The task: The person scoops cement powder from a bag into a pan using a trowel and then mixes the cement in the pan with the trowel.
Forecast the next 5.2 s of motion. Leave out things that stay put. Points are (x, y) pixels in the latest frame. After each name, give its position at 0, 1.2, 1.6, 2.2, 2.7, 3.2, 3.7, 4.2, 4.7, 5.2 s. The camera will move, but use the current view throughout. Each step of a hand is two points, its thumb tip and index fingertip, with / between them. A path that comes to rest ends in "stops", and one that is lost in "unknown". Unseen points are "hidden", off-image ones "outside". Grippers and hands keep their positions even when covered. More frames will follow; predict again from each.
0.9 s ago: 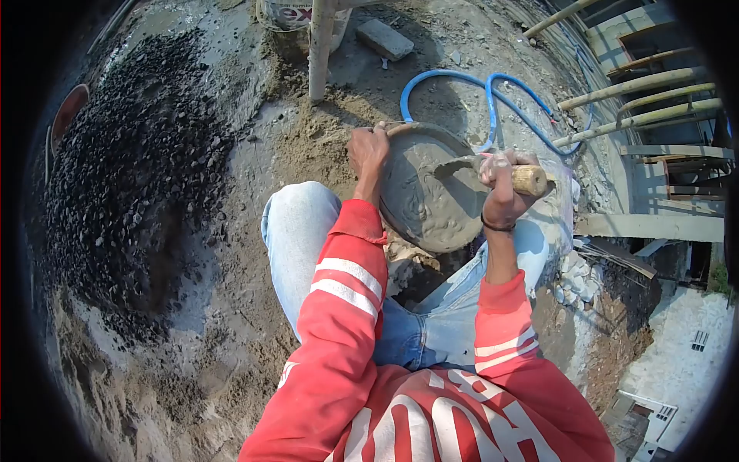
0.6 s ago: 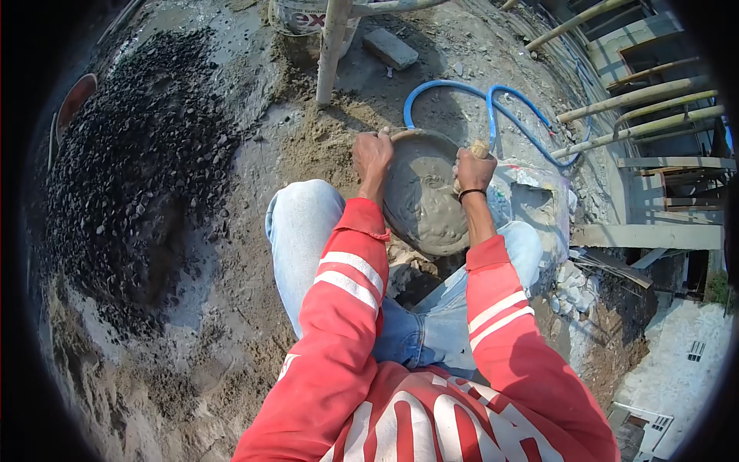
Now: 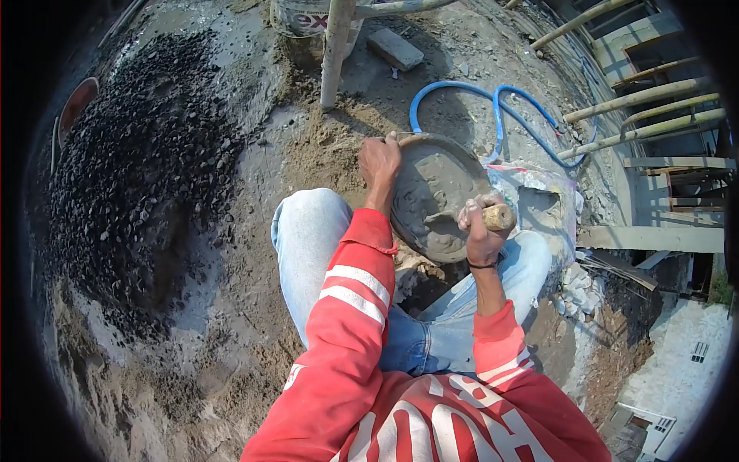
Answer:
trowel with wooden handle: (471, 216) (481, 210) (487, 167) (495, 204) (520, 173) (498, 165) (482, 174) (458, 188) (533, 181) (477, 181)
right hand: (472, 199)/(481, 203) (488, 186)/(494, 191) (502, 156)/(509, 162) (510, 181)/(512, 187) (537, 156)/(541, 163) (511, 131)/(516, 139) (507, 160)/(514, 163) (468, 164)/(476, 169) (537, 177)/(545, 168) (473, 169)/(479, 176)

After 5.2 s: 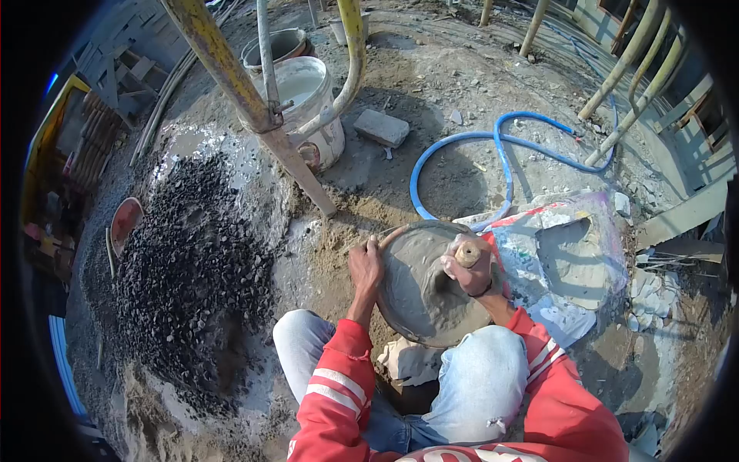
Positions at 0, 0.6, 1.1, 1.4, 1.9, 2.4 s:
trowel with wooden handle: (453, 266) (468, 267) (483, 279) (439, 288) (446, 304) (454, 300)
right hand: (446, 255)/(454, 260) (489, 242)/(496, 244) (507, 259)/(513, 257) (429, 273)/(435, 272) (442, 296)/(450, 292) (446, 289)/(454, 289)

